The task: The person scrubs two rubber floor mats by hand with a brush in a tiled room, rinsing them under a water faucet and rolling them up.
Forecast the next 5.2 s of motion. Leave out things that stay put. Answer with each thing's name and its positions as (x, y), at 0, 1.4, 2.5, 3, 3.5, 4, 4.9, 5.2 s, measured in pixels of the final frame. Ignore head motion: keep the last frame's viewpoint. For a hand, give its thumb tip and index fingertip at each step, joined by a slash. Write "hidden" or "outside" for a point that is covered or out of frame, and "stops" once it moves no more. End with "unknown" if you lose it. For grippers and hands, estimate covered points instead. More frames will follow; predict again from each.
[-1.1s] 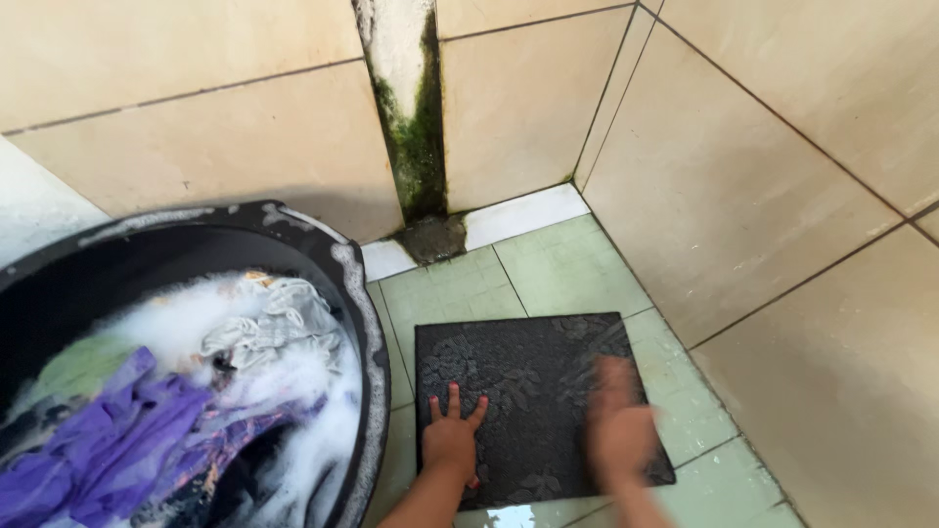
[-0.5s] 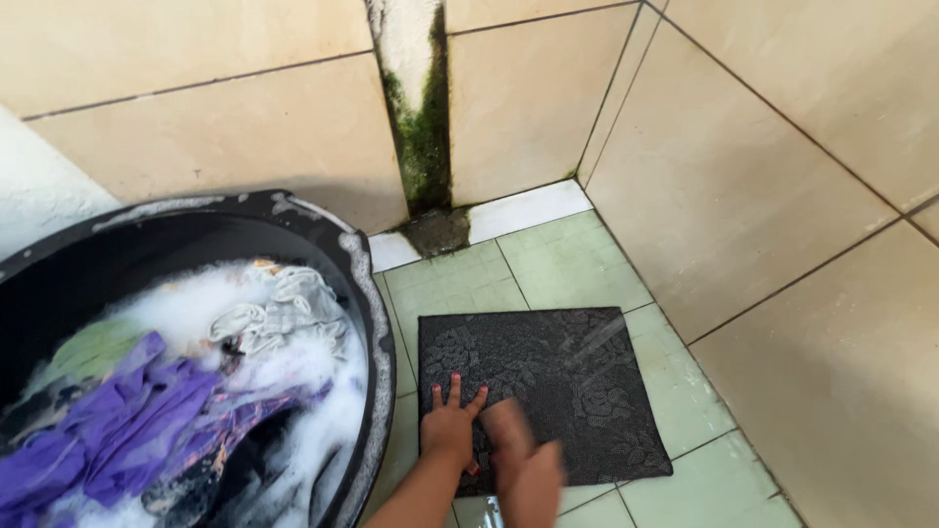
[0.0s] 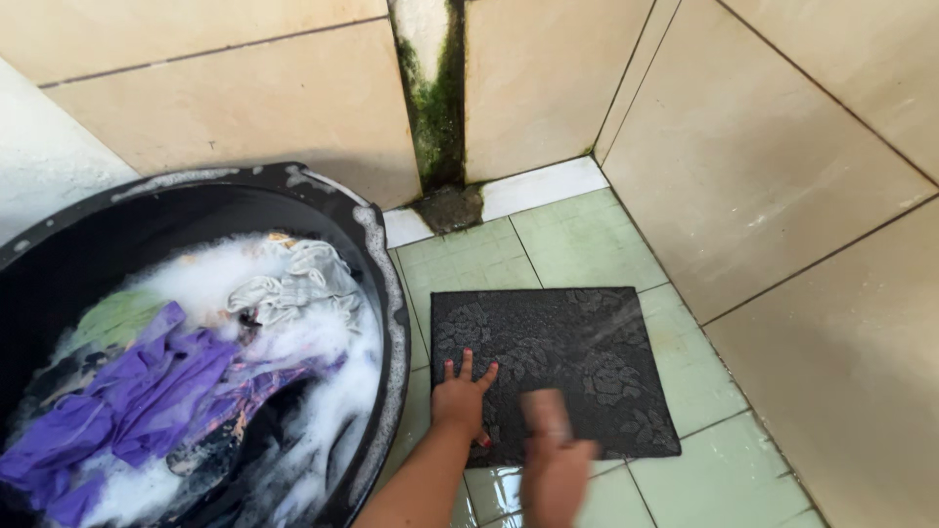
wooden scrub brush: (547, 424) (586, 400) (559, 321) (513, 313) (708, 354) (710, 356) (705, 351) (713, 335)
left hand: (485, 447)/(496, 362) (504, 396)/(483, 359) (520, 457)/(507, 367) (523, 451)/(509, 369) (490, 328)/(437, 299) (479, 323)/(437, 312) (480, 317)/(478, 313) (529, 438)/(528, 429)
right hand: (542, 431)/(562, 448) (575, 415)/(596, 429) (567, 344)/(573, 338) (510, 343)/(525, 327) (689, 369)/(718, 343) (692, 366)/(721, 342) (683, 365)/(713, 339) (706, 334)/(728, 324)

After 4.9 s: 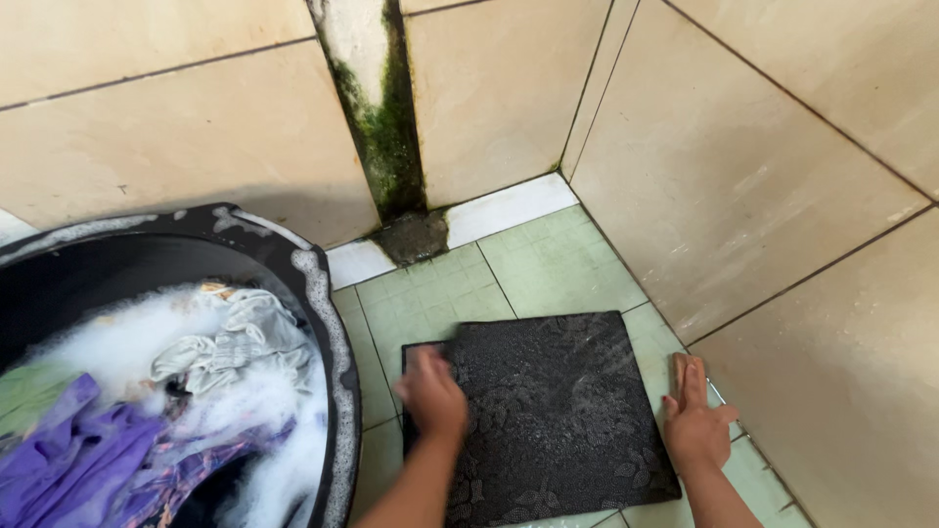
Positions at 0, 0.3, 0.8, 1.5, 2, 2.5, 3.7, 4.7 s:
black floral rubber mat: (538, 419) (534, 433) (517, 437) (529, 444) (512, 468) outside stops
wooden scrub brush: (688, 386) (694, 370) (621, 375) (470, 384) (690, 382) (789, 520) stops
left hand: (441, 364)/(439, 359) (503, 501)/(502, 490) (495, 508)/(488, 501) (499, 515)/(492, 504) (448, 420)/(454, 417) (494, 520)/(491, 484) outside (645, 386)/(634, 266)
right hand: (667, 398)/(696, 367) (687, 365)/(710, 351) (602, 394)/(614, 372) (458, 389)/(463, 365) (670, 392)/(697, 361) outside/(593, 484) unknown

